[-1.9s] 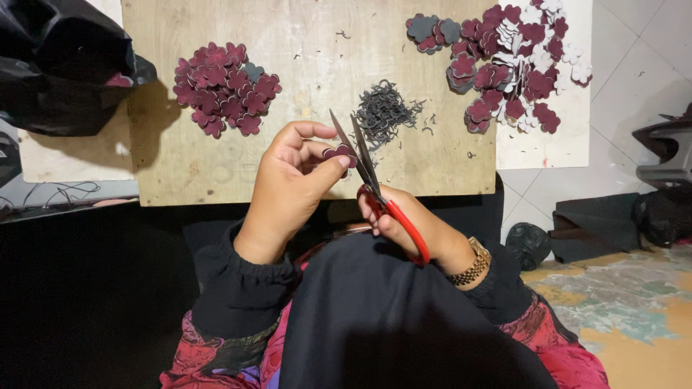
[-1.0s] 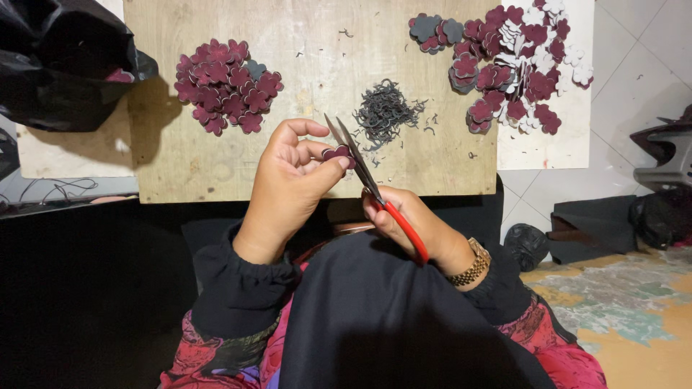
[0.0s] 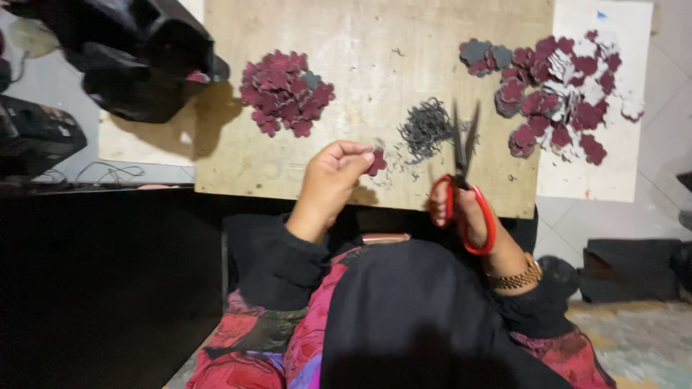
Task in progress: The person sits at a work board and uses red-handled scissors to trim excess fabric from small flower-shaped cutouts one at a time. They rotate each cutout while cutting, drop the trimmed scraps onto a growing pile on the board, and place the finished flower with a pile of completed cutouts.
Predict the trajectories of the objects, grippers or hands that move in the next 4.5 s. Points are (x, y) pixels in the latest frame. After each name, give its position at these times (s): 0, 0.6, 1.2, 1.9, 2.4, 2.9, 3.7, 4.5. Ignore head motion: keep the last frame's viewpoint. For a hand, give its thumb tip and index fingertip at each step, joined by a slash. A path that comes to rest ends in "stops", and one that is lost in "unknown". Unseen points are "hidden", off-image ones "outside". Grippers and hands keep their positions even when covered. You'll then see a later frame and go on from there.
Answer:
red-handled scissors: (461, 182) (463, 178) (457, 160) (480, 152) (482, 154) (507, 147) (497, 157) (554, 162)
maroon flower cutout: hidden hidden hidden hidden hidden (511, 95) (469, 104) (483, 156)
pile of dark fabric scraps: (427, 128) (427, 128) (453, 151) (456, 146) (480, 146) (501, 146) stops
left hand: (370, 156)/(371, 148) (342, 146)/(276, 115) (434, 171)/(423, 135) (427, 162)/(418, 118) (461, 153)/(464, 129) (527, 96)/(521, 74) (471, 96)/(475, 86) (471, 167)/(467, 147)
right hand: (470, 193)/(442, 204) (445, 189)/(468, 178) (445, 173)/(474, 155) (467, 160)/(490, 153) (466, 155)/(490, 149) (486, 137)/(502, 139) (483, 151)/(508, 149) (500, 182)/(497, 176)

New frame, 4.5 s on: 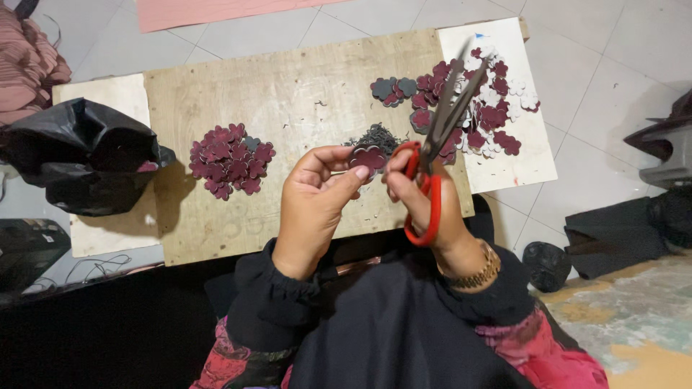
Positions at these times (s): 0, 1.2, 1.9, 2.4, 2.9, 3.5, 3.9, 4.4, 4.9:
red-handled scissors: (430, 151) (375, 208) (376, 206) (376, 202) (375, 202) (373, 204) (374, 204) (367, 209) (367, 214)
maroon flower cutout: (369, 160) (355, 175) (355, 169) (350, 165) (348, 164) (345, 165) (347, 167) (339, 171) (348, 183)
left hand: (360, 172)/(354, 156) (356, 179)/(351, 180) (359, 174)/(354, 176) (350, 170)/(350, 170) (345, 167)/(346, 165) (345, 170)/(341, 167) (348, 172)/(344, 168) (335, 176)/(323, 157) (344, 188)/(337, 182)
right hand: (392, 179)/(392, 175) (368, 232)/(354, 220) (367, 222)/(359, 217) (371, 220)/(368, 227) (371, 220)/(369, 229) (373, 227)/(368, 234) (375, 226)/(369, 232) (370, 233)/(365, 235) (371, 242)/(364, 239)

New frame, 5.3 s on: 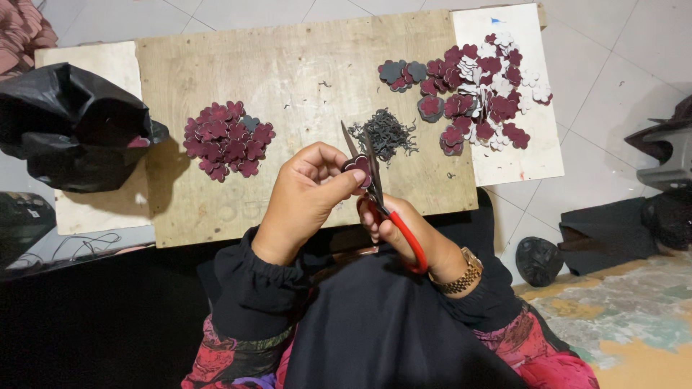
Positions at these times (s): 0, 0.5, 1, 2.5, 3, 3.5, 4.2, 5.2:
maroon flower cutout: (358, 171) (374, 174) (374, 177) (357, 170) (347, 166) (338, 151) (348, 164) (344, 161)
left hand: (357, 175)/(349, 169) (368, 175)/(365, 173) (371, 176)/(369, 179) (350, 168)/(350, 165) (345, 160)/(345, 159) (342, 154)/(338, 146) (352, 168)/(345, 157) (342, 167)/(326, 139)
right hand: (387, 227)/(367, 222) (400, 225)/(371, 222) (394, 223)/(374, 221) (380, 217)/(375, 220) (375, 217)/(375, 222) (371, 215)/(374, 224) (376, 223)/(371, 226) (373, 230)/(370, 231)

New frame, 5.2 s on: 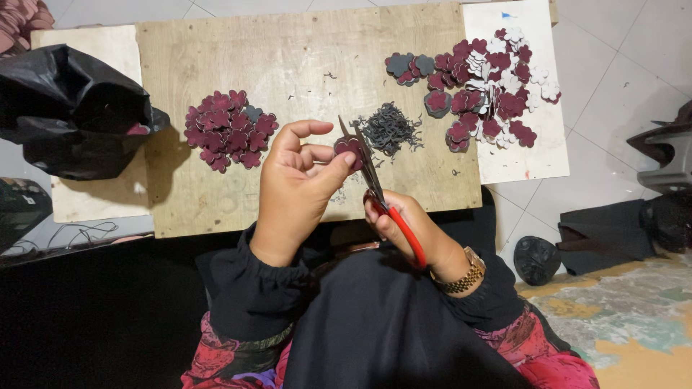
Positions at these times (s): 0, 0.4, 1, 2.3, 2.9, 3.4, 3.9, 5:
red-handled scissors: (376, 192) (376, 194) (379, 197) (392, 188) (390, 186) (387, 185) (379, 192) (382, 190)
maroon flower cutout: (349, 151) (351, 154) (359, 165) (381, 168) (372, 166) (362, 159) (349, 163) (355, 166)
left hand: (348, 157)/(331, 128) (347, 160)/(329, 134) (352, 169)/(348, 160) (377, 170)/(375, 176) (366, 165)/(364, 168) (357, 158)/(356, 159) (348, 161)/(347, 153) (357, 165)/(356, 157)
right hand: (378, 222)/(374, 224) (378, 219)/(373, 223) (385, 228)/(373, 226) (393, 211)/(377, 210) (390, 208)/(382, 214) (386, 208)/(383, 216) (380, 222)/(371, 218) (381, 217)/(378, 218)

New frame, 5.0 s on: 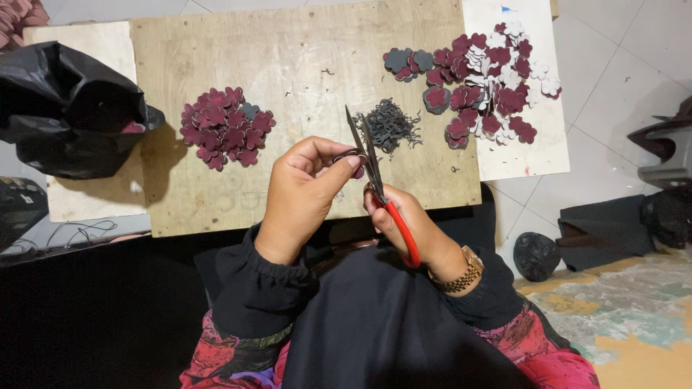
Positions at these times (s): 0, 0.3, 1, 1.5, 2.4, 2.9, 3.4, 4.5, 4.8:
maroon flower cutout: (350, 162) (350, 161) (353, 151) (358, 151) (354, 150) (353, 151) (355, 155) (363, 169) (368, 174)
left hand: (352, 161)/(352, 153) (351, 159)/(352, 150) (349, 156)/(348, 143) (356, 156)/(351, 146) (347, 156)/(340, 148) (344, 152)/(342, 149) (345, 158)/(341, 149) (360, 172)/(358, 170) (365, 174)/(362, 170)
right hand: (376, 215)/(373, 216) (374, 205)/(374, 216) (370, 222)/(362, 212) (375, 223)/(362, 211) (379, 217)/(375, 223) (373, 214)/(373, 219) (381, 225)/(371, 223) (394, 227)/(361, 210) (393, 220)/(369, 215)

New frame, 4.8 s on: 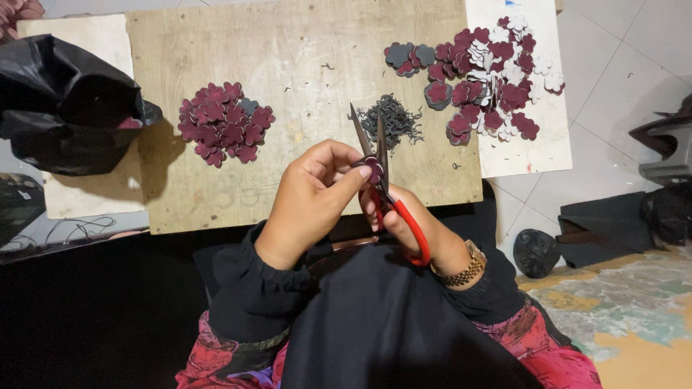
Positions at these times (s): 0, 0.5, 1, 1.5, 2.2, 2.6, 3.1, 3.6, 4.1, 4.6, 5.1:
maroon flower cutout: (369, 171) (371, 164) (366, 165) (363, 168) (359, 164) (355, 163) (351, 165) (343, 162) (332, 147) (341, 154) (342, 150)
left hand: (365, 171)/(362, 167) (365, 162)/(363, 165) (360, 161)/(358, 160) (356, 164)/(356, 165) (353, 162)/(352, 159) (349, 157)/(352, 153) (349, 159)/(350, 155) (344, 159)/(340, 148) (333, 150)/(324, 129) (342, 159)/(325, 129) (343, 157)/(326, 127)
right hand: (393, 218)/(369, 212) (384, 211)/(370, 208) (382, 212)/(371, 211) (379, 214)/(371, 211) (378, 211)/(372, 213) (380, 216)/(375, 215) (376, 213)/(373, 214) (371, 209)/(374, 216) (368, 212)/(370, 218) (375, 219)/(372, 219) (376, 213)/(373, 219)

